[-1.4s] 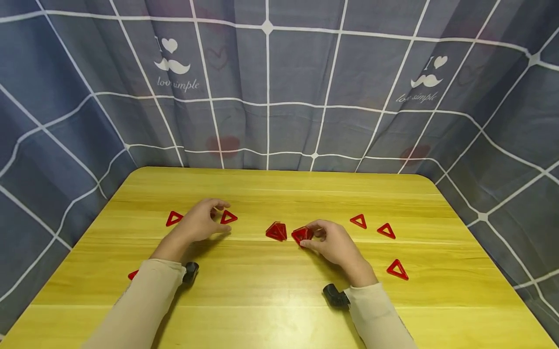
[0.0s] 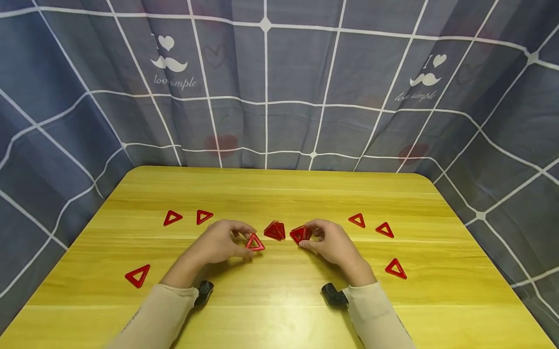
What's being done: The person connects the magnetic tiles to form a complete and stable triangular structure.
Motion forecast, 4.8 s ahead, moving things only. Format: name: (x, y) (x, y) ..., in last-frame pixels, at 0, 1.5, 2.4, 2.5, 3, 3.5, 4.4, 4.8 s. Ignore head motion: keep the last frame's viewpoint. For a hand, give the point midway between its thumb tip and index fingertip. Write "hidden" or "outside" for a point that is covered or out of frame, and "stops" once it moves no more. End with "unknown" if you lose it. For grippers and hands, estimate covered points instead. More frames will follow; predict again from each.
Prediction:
red triangular magnetic tile: (254, 243) (274, 277) (275, 277) (275, 277) (275, 277) (276, 274) stops
red triangular magnetic tile: hidden (359, 272) (359, 272) (359, 272) (350, 267) (346, 261) (317, 258) (303, 262)
left hand: (252, 245) (272, 280) (273, 281) (273, 281) (273, 280) (274, 276) stops
right hand: (300, 238) (325, 243) (356, 274) (353, 276) (346, 273) (343, 269) (314, 266) (299, 272)

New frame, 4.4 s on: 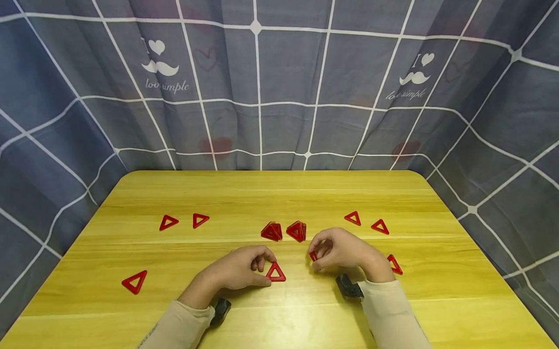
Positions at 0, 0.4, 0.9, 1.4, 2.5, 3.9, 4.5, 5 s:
red triangular magnetic tile: (314, 257) (300, 262) (286, 266) (281, 269) stops
red triangular magnetic tile: (200, 220) (200, 220) (200, 220) (200, 220) hidden (208, 223) (257, 251) (268, 263)
left hand: (271, 276) (272, 274) (273, 276) (271, 275) (219, 224) (206, 227) (256, 256) (268, 269)
right hand: (311, 266) (296, 271) (284, 273) (278, 276) stops

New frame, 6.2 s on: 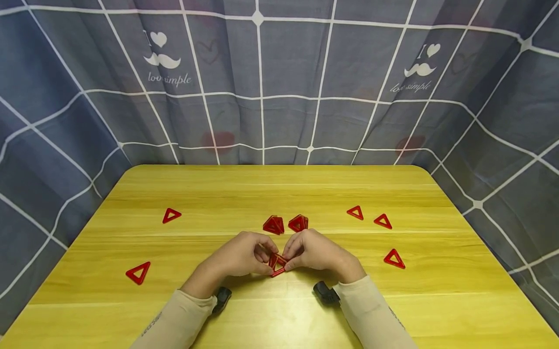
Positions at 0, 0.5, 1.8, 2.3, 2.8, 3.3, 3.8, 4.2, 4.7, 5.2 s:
red triangular magnetic tile: (394, 259) (394, 259) (394, 259) (394, 259) (385, 254) (371, 239) (343, 240) (322, 246) (300, 254) (289, 255)
right hand: (281, 270) (283, 268) (368, 247) (390, 258) (385, 260) (365, 242) (341, 243) (318, 250) (296, 260) (287, 262)

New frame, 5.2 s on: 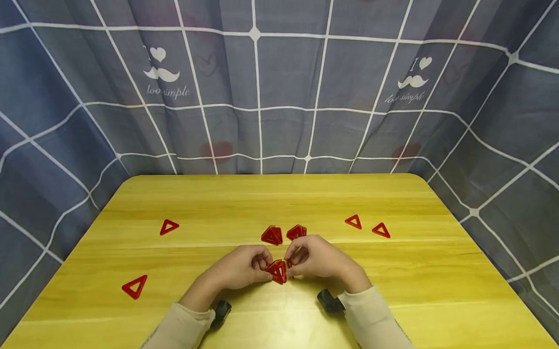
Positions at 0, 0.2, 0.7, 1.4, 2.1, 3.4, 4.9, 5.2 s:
red triangular magnetic tile: (277, 271) (278, 271) (276, 271) (274, 269) (288, 253) (295, 248) stops
red triangular magnetic tile: (134, 287) (134, 287) (134, 287) (134, 287) hidden (139, 286) (231, 258) (272, 262)
left hand: (270, 275) (270, 275) (270, 275) (269, 273) (204, 274) (145, 288) (233, 263) (274, 266)
right hand: (285, 272) (282, 272) (278, 274) (273, 272) (288, 254) (295, 248) stops

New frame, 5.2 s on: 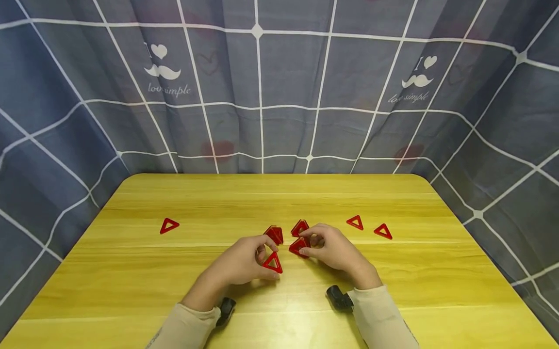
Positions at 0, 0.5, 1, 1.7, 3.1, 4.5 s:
red triangular magnetic tile: (273, 263) (282, 277) stops
red triangular magnetic tile: (355, 222) (355, 222) (355, 221) (354, 221) (324, 246) (289, 276)
left hand: (275, 267) (286, 283) (281, 287) stops
right hand: (297, 246) (301, 245) (330, 234) (348, 223) (319, 244) (285, 283)

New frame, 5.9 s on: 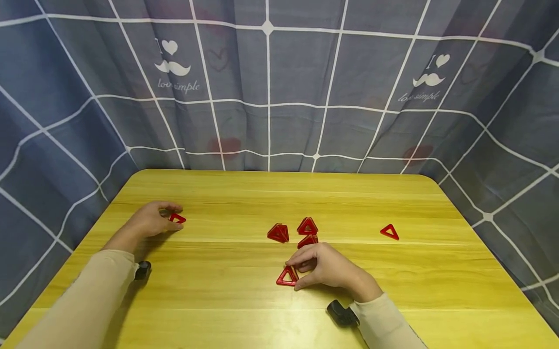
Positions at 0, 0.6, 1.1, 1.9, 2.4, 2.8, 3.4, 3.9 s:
red triangular magnetic tile: (176, 218) (198, 217) (263, 253) (284, 271) (283, 271) (282, 272) (281, 276) (281, 277)
left hand: (178, 220) (198, 221) (263, 260) (286, 278) stops
right hand: (287, 280) (287, 279) (288, 280) (290, 284) (291, 287) (291, 285) (307, 269) (381, 231)

